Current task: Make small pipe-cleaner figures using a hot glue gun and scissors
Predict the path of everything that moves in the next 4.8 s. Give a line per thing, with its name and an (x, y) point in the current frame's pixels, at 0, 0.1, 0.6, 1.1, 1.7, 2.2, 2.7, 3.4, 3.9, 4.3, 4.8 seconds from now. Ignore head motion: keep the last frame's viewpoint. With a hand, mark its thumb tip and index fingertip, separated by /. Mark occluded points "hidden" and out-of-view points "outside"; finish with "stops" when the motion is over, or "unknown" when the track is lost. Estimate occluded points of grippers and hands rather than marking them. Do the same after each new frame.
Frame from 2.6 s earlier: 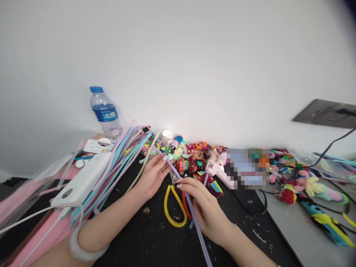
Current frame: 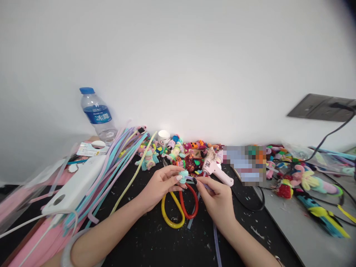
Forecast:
purple pipe cleaner: (215, 230) (214, 230) (212, 230) (213, 230) (214, 230) (215, 230) (200, 216) (214, 228) (207, 232) (201, 221) (147, 226)
mint green pipe-cleaner figure: (184, 177) (184, 177) (184, 178) (182, 177) (183, 180) (183, 187) (177, 169) (178, 170) (183, 179) (180, 172) (177, 168)
left hand: (182, 176)/(184, 171) (182, 176)/(184, 171) (183, 177)/(185, 173) (181, 176)/(184, 170) (182, 178)/(185, 173) (181, 183)/(187, 178) (176, 170)/(178, 164) (174, 169)/(177, 162) (181, 176)/(185, 170) (178, 171)/(180, 165) (175, 167)/(176, 161)
right hand: (197, 181)/(192, 182) (197, 182)/(192, 183) (195, 183)/(189, 186) (194, 182)/(189, 184) (195, 181)/(192, 186) (193, 183)/(193, 191) (205, 177)/(201, 171) (197, 182)/(187, 178) (188, 190)/(183, 183) (190, 189)/(187, 187) (214, 174)/(215, 159)

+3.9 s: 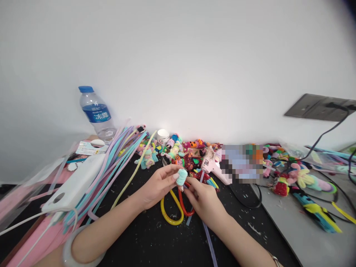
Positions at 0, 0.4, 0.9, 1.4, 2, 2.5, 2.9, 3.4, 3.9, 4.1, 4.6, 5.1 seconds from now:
purple pipe cleaner: (205, 228) (199, 218) (146, 222) (146, 222) (145, 222) (146, 223) (147, 223) (146, 223) (145, 223) stops
mint green pipe-cleaner figure: (182, 177) (179, 170) (176, 166) stops
pink hot glue gun: (210, 164) (210, 164) (209, 163) (214, 160) (210, 169) stops
left hand: (180, 174)/(184, 169) (177, 169)/(179, 163) (174, 165)/(175, 159) (174, 165)/(175, 159) (174, 165)/(175, 160) (174, 167)/(176, 162) (175, 167)/(176, 162) (176, 168)/(176, 162) (175, 167)/(175, 161) (175, 167)/(175, 161) (176, 169)/(176, 161) (177, 170)/(176, 160)
right hand: (187, 188)/(182, 181) (189, 186)/(186, 185) (213, 172)/(213, 158) (216, 169)/(221, 158) (207, 175)/(207, 179) (202, 178)/(207, 185) (202, 179)/(209, 186) (202, 179)/(208, 186) (202, 179)/(206, 185) (202, 179)/(205, 185) (203, 179)/(207, 185) (202, 179)/(208, 185)

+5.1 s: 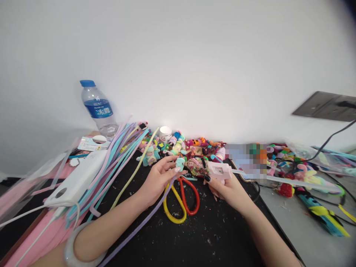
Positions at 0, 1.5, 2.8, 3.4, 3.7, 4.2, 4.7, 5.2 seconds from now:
purple pipe cleaner: (146, 221) (143, 217) (216, 213) (234, 200) (239, 190) (241, 194) stops
mint green pipe-cleaner figure: (180, 164) (178, 162) (181, 163) (181, 165) (183, 169) (186, 173) stops
pink hot glue gun: (213, 170) hidden (210, 158) stops
left hand: (180, 168)/(179, 158) (177, 165)/(176, 155) (178, 167)/(176, 156) (181, 169)/(179, 159) (183, 171)/(183, 162) (186, 178)/(185, 168) stops

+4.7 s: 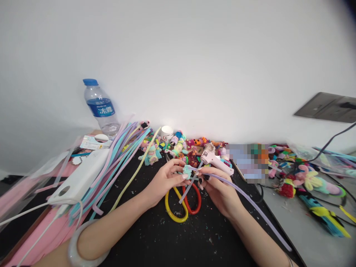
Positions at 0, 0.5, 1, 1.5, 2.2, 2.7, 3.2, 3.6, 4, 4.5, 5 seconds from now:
purple pipe cleaner: (242, 193) (244, 195) (243, 196) (241, 198) (234, 201) (229, 201) (228, 202) (228, 202) (226, 203) (226, 203) (240, 194)
left hand: (188, 175)/(186, 166) (187, 175)/(185, 166) (186, 170)/(185, 165) (185, 169)/(184, 165) (186, 170)/(185, 167) (184, 168)/(184, 166) (185, 170)/(184, 166) (185, 170)/(183, 166) stops
right hand: (208, 176)/(203, 170) (206, 177)/(199, 171) (206, 175)/(199, 172) (202, 171)/(199, 176) (202, 172)/(200, 179) (202, 175)/(199, 179) (203, 176)/(198, 178) (203, 176)/(198, 178) (202, 177)/(196, 178) (201, 178)/(195, 177) (201, 171)/(199, 176)

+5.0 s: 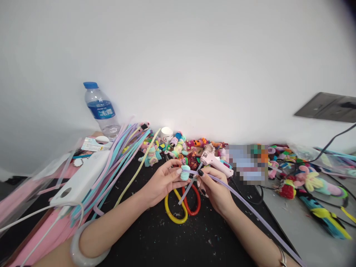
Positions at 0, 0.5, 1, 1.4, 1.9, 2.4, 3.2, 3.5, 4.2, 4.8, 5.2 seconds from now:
purple pipe cleaner: (238, 196) (226, 198) (220, 202) (219, 204) (221, 206) (218, 206) (212, 206) (208, 208) (209, 209) (206, 211) (200, 210)
mint green pipe-cleaner figure: (185, 173) (185, 174) (187, 181) (187, 182) (186, 178) stops
left hand: (182, 170)/(181, 165) (181, 170)/(182, 166) (184, 176)/(186, 172) (185, 177)/(187, 173) (183, 174)/(185, 170) stops
right hand: (200, 172)/(198, 178) (197, 174)/(195, 181) (194, 176)/(192, 182) (194, 177)/(191, 182) (193, 179)/(193, 181) (193, 180)/(194, 185) (193, 180)/(194, 186) (193, 179)/(191, 183) (193, 180)/(194, 189) (194, 180)/(194, 186) (194, 180)/(194, 186)

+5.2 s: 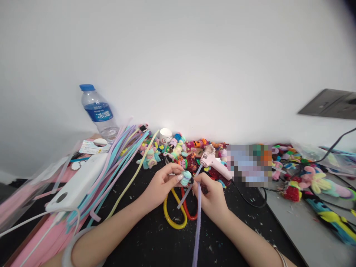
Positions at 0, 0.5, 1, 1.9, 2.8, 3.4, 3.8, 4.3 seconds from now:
purple pipe cleaner: (199, 215) (189, 216) (185, 216) (143, 208) (143, 207) (142, 205) stops
mint green pipe-cleaner figure: (186, 178) (186, 176) (186, 176) (179, 166) (177, 163) stops
pink hot glue gun: (211, 160) (211, 160) (211, 160) (211, 160) (211, 158) (208, 162) (205, 173) (204, 174)
left hand: (184, 176)/(184, 172) (184, 178)/(187, 171) (186, 183)/(188, 173) (178, 170)/(178, 161) (176, 167)/(175, 160) (177, 167)/(174, 158) stops
right hand: (193, 182)/(194, 189) (192, 183)/(193, 189) (192, 185)/(193, 190) (197, 184)/(192, 177) (216, 167)/(217, 156) (209, 172)/(209, 160) (203, 179)/(202, 174) (201, 180)/(198, 175)

